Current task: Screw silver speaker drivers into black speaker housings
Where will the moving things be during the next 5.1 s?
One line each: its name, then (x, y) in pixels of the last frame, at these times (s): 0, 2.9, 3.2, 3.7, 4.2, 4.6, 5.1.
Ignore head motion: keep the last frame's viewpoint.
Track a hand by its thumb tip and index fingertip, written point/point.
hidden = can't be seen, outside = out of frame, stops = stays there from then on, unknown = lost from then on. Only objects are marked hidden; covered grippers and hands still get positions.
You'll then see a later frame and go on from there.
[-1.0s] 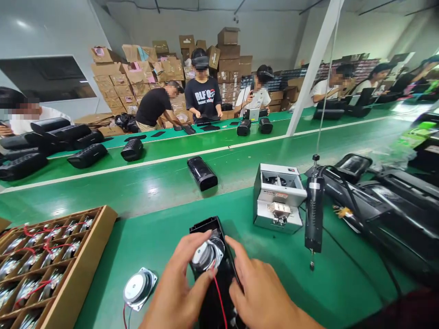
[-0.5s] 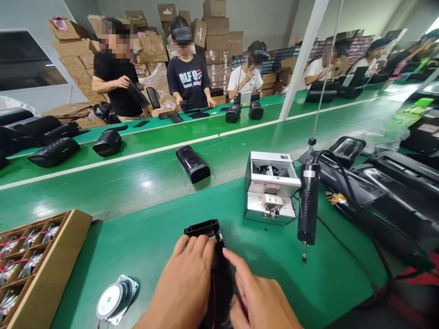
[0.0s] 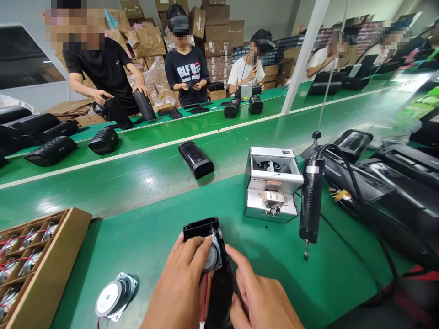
black speaker housing: (214, 277) (229, 251) stops
silver speaker driver: (210, 255) hidden (224, 239) stops
black electric screwdriver: (311, 197) (361, 160) (286, 176) (243, 165) (236, 170) (224, 178) (393, 146)
right hand: (242, 303)/(225, 249) (290, 175)/(328, 143) (261, 184)/(274, 173) (220, 186)/(231, 172) (215, 193)/(225, 177) (209, 201)/(220, 184) (284, 173)/(305, 151)

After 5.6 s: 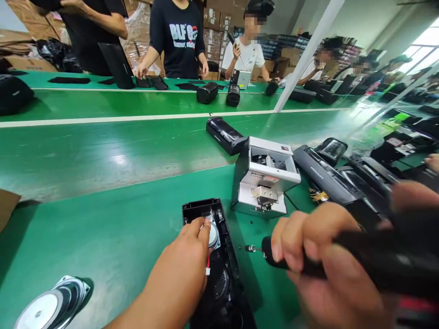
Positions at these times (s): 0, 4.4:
silver speaker driver: (211, 235) (209, 213)
silver speaker driver: (47, 313) outside
black electric screwdriver: (357, 259) (343, 246)
left hand: (196, 249)/(209, 226) (220, 309)/(223, 271)
right hand: (309, 233)/(317, 233) (300, 245)/(311, 225)

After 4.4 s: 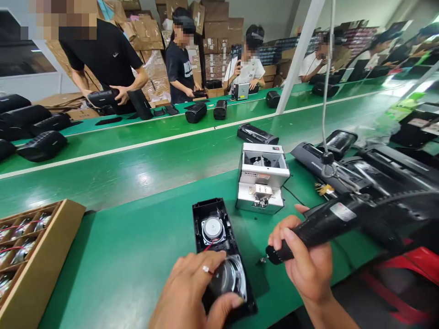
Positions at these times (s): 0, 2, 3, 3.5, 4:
silver speaker driver: (226, 277) (225, 241) (225, 243) hidden hidden
black electric screwdriver: (322, 225) (389, 162) (312, 184) (291, 184) (292, 186)
left hand: (225, 283)/(226, 253) (203, 259)/(224, 232) (238, 283)/(223, 234) unknown
right hand: (286, 227)/(296, 210) (296, 168)/(337, 137) (244, 201)/(257, 183) (247, 199)/(268, 169) (244, 201)/(264, 171)

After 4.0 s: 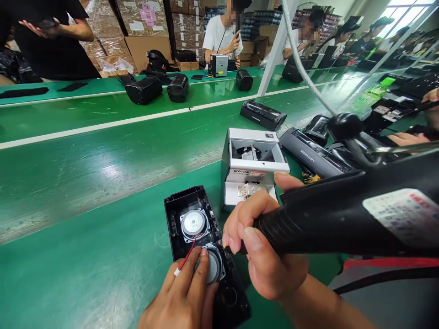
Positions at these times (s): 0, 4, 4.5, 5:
black speaker housing: (204, 254) (210, 249) (198, 258) (176, 284)
silver speaker driver: (194, 223) (194, 223) (186, 224) (187, 253)
silver speaker driver: hidden (214, 255) (203, 260) (196, 252)
black electric screwdriver: (343, 218) hidden hidden (380, 173)

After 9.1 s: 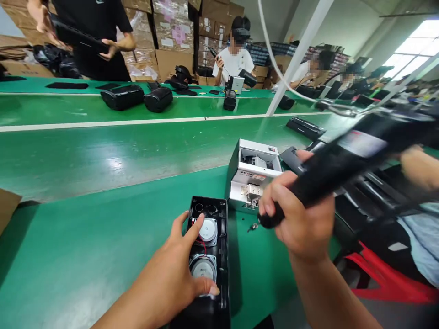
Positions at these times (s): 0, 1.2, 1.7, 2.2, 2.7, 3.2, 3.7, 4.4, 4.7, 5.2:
black speaker housing: (206, 258) (207, 260) (206, 261) (207, 260) (200, 238) (206, 245) (206, 243) (204, 243) (204, 243) (203, 239)
black electric screwdriver: (333, 169) (300, 236) (297, 232) (299, 238) (419, 177) (339, 174) (269, 174) (250, 170) (245, 180) (323, 163)
left hand: (206, 281)/(199, 214) (213, 288)/(202, 214) (215, 289)/(203, 214) (213, 289)/(203, 213) (200, 240)/(185, 206) (201, 244)/(191, 206) (199, 245)/(190, 207) (200, 244)/(190, 206) (202, 242)/(193, 207) (199, 237)/(190, 206)
right hand: (274, 186)/(303, 154) (251, 234)/(281, 202) (241, 233)/(266, 206) (226, 235)/(241, 218) (312, 177)/(382, 150) (281, 187)/(306, 154) (228, 193)/(246, 166) (219, 196)/(231, 180) (212, 208)/(224, 191) (260, 180)/(279, 166)

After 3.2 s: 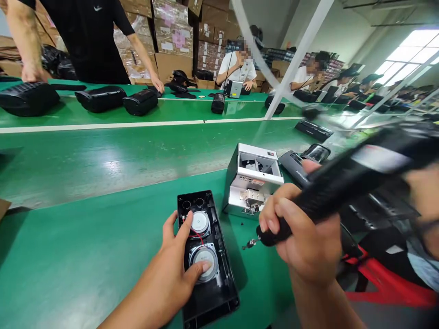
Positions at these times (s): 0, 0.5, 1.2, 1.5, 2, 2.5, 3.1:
black electric screwdriver: (340, 185) (268, 182) (250, 177) (244, 187) (323, 172) (300, 163) (318, 260)
right hand: (281, 196)/(306, 163) (227, 201)/(245, 173) (218, 204)/(230, 187) (211, 216)/(223, 198) (260, 188)/(279, 174) (268, 182)/(288, 154) (264, 253)/(292, 222)

